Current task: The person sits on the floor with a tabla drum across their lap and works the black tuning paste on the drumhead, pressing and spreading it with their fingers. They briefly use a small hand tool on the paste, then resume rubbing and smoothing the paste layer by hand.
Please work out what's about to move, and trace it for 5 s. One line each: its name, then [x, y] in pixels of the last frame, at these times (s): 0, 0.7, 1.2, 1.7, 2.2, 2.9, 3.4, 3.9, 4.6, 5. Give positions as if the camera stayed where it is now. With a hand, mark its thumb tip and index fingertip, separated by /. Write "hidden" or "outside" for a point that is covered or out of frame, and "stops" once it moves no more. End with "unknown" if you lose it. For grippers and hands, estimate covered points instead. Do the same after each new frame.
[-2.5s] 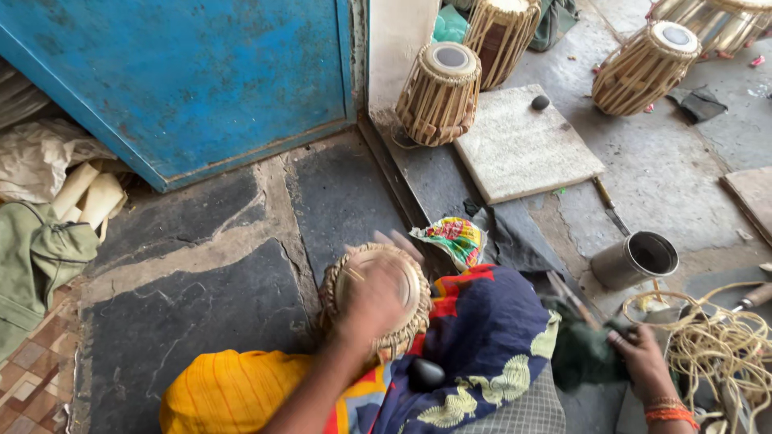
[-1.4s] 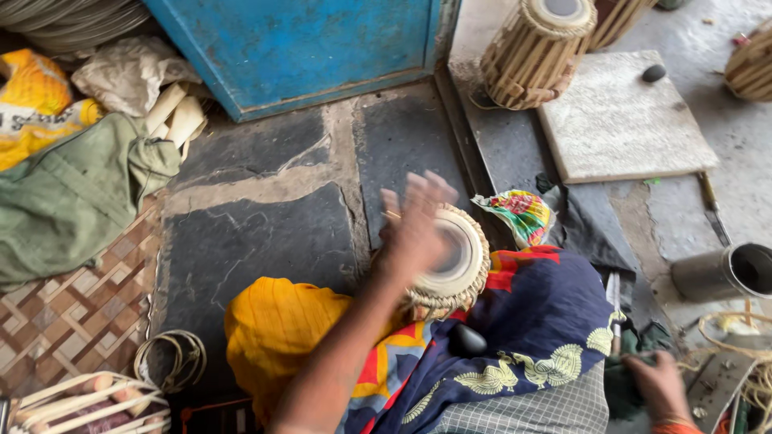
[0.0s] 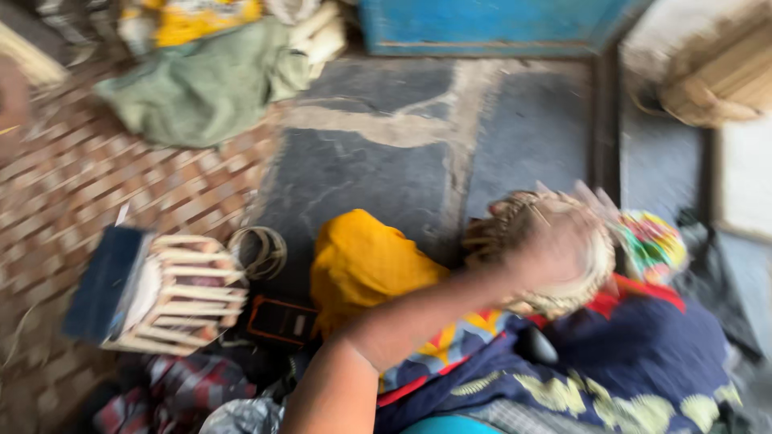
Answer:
small tabla drum with braided rim: [549, 253] [535, 252] [522, 235] [540, 248] [522, 236] [526, 238] [532, 249] [527, 236] [540, 241] [541, 242]
smooth black polishing stone: [537, 346] [537, 346] [537, 346] [537, 346] [537, 346] [537, 346] [537, 346] [537, 346] [543, 343] [693, 382]
left hand: [600, 262]/[591, 196] [575, 249]/[579, 193] [565, 255]/[562, 202] [578, 265]/[585, 206] [560, 243]/[556, 187] [564, 256]/[578, 208] [570, 239]/[582, 186] [564, 236]/[569, 182] [577, 195]/[550, 175] [582, 197]/[556, 174]

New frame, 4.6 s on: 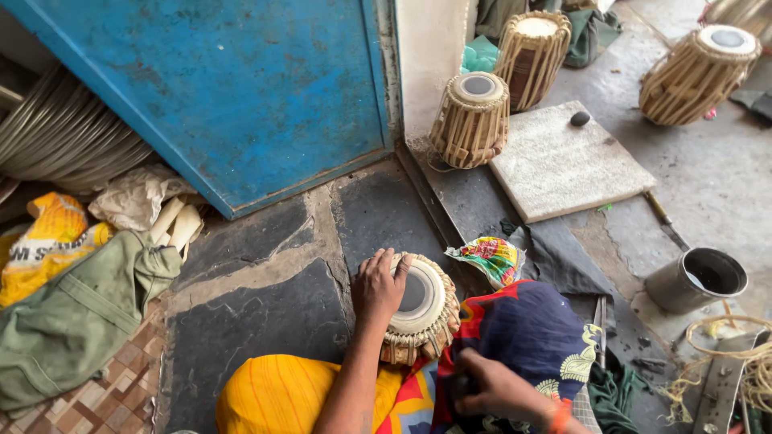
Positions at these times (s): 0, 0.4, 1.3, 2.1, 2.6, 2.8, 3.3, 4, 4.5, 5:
small tabla drum with braided rim: [410, 305] [410, 305] [400, 307] [406, 300] [426, 294] stops
smooth black polishing stone: [460, 386] [563, 348] hidden [417, 305] [417, 299] [417, 297] [442, 254] [417, 305] [434, 257] [440, 245]
left hand: [411, 259]/[391, 253] [413, 259]/[394, 251] [385, 264]/[379, 262] [376, 279]/[373, 268] [389, 270]/[388, 262] [392, 270]/[390, 261] [392, 262]/[394, 256] stops
right hand: [464, 403]/[451, 375] [535, 345]/[557, 351] [737, 344]/[703, 341] [415, 293]/[427, 289] [408, 293]/[415, 282] [414, 298]/[420, 286] [423, 268]/[432, 256] [423, 282]/[432, 273] [421, 268]/[428, 259] [422, 259]/[427, 253]

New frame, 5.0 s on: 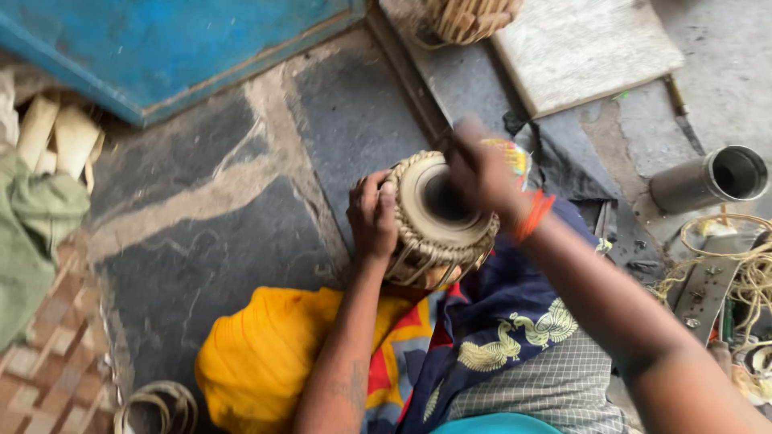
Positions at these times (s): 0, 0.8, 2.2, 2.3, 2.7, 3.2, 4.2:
smooth black polishing stone: [460, 162] [417, 235] [415, 227] [445, 143] [444, 135] [442, 125] hidden
left hand: [387, 187]/[388, 174] [392, 188]/[391, 174] [393, 187]/[391, 174] [395, 187]/[392, 173] [392, 188]/[390, 177] [427, 209]/[390, 171] [456, 275]/[405, 206]
right hand: [434, 182]/[440, 172] [440, 175]/[433, 156] [417, 194]/[426, 181] [424, 182]/[432, 169] [416, 197]/[419, 177] [416, 147]/[411, 136] [420, 181]/[410, 172]

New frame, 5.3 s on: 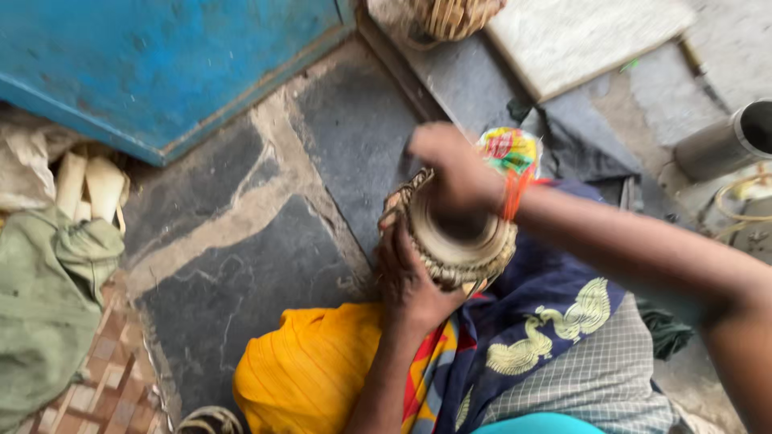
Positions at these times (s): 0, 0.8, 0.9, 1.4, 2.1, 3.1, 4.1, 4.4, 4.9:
small tabla drum with braided rim: [454, 231] [434, 242] [438, 240] [463, 217] [463, 213] [462, 209] [454, 216] [455, 220] [433, 244]
smooth black polishing stone: hidden hidden [417, 172] [448, 165] [497, 152] hidden [422, 252] [438, 248] [389, 185]
left hand: [469, 277]/[402, 219] [447, 300]/[368, 245] [453, 292]/[378, 224] [484, 269]/[422, 188] [487, 274]/[427, 187] [486, 269]/[427, 197] [470, 269]/[406, 195] [465, 274]/[407, 203] [423, 290]/[371, 249]
right hand: [402, 198]/[408, 184] [415, 230]/[398, 216] [416, 221]/[405, 203] [452, 201]/[461, 178] [490, 164]/[481, 158] [438, 214]/[428, 188] [423, 210]/[417, 189] [435, 231]/[448, 208] [395, 237]/[395, 218]

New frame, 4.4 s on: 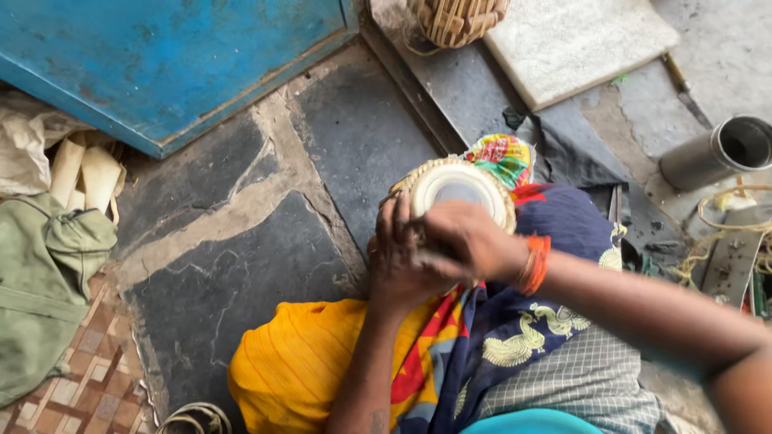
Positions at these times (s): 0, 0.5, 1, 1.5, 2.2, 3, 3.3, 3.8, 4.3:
small tabla drum with braided rim: [451, 217] [430, 240] [436, 237] [435, 236] [439, 236] [436, 239] [438, 239] [437, 242] [440, 235]
smooth black polishing stone: [434, 244] [389, 180] hidden hidden hidden hidden hidden [428, 201] hidden
left hand: [459, 271]/[406, 198] [418, 284]/[369, 243] [409, 182]/[420, 176] [401, 185]/[409, 180] [406, 185]/[416, 175] [402, 187]/[411, 177] stops
right hand: [432, 227]/[446, 205] [393, 232]/[393, 213] [414, 241]/[410, 220] [434, 280]/[419, 260] [439, 224]/[435, 203] [428, 303]/[423, 280] [421, 271]/[422, 252] [422, 253]/[428, 222] [412, 266]/[406, 242]

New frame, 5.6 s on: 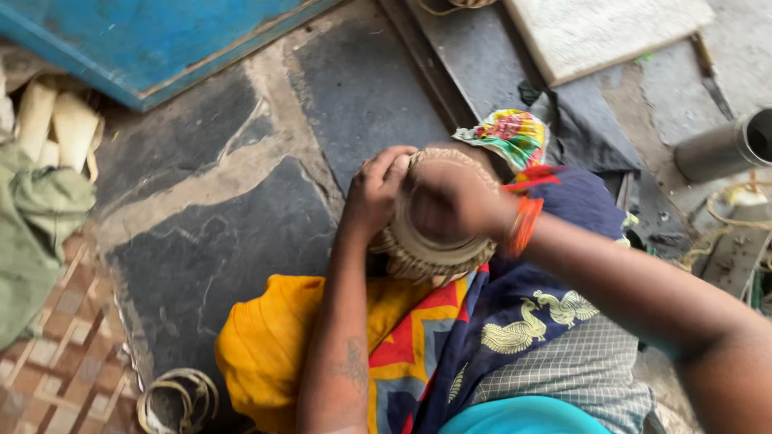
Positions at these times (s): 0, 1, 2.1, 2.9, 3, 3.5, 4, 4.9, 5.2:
smooth black polishing stone: hidden [417, 161] hidden hidden hidden hidden [433, 168] hidden hidden
left hand: [402, 158]/[409, 150] [402, 160]/[391, 154] [414, 172]/[402, 152] [419, 169]/[418, 151] [420, 170]/[419, 151] [416, 165]/[420, 150] [414, 161]/[418, 151] [406, 156]/[416, 154] [405, 157]/[413, 157]
right hand: [415, 227]/[413, 203] [425, 222]/[413, 189] [418, 230]/[405, 199] [436, 252]/[425, 226] [437, 246]/[428, 218] [443, 243]/[435, 219] [430, 218]/[422, 192] [413, 227]/[413, 212] [399, 236]/[394, 219]

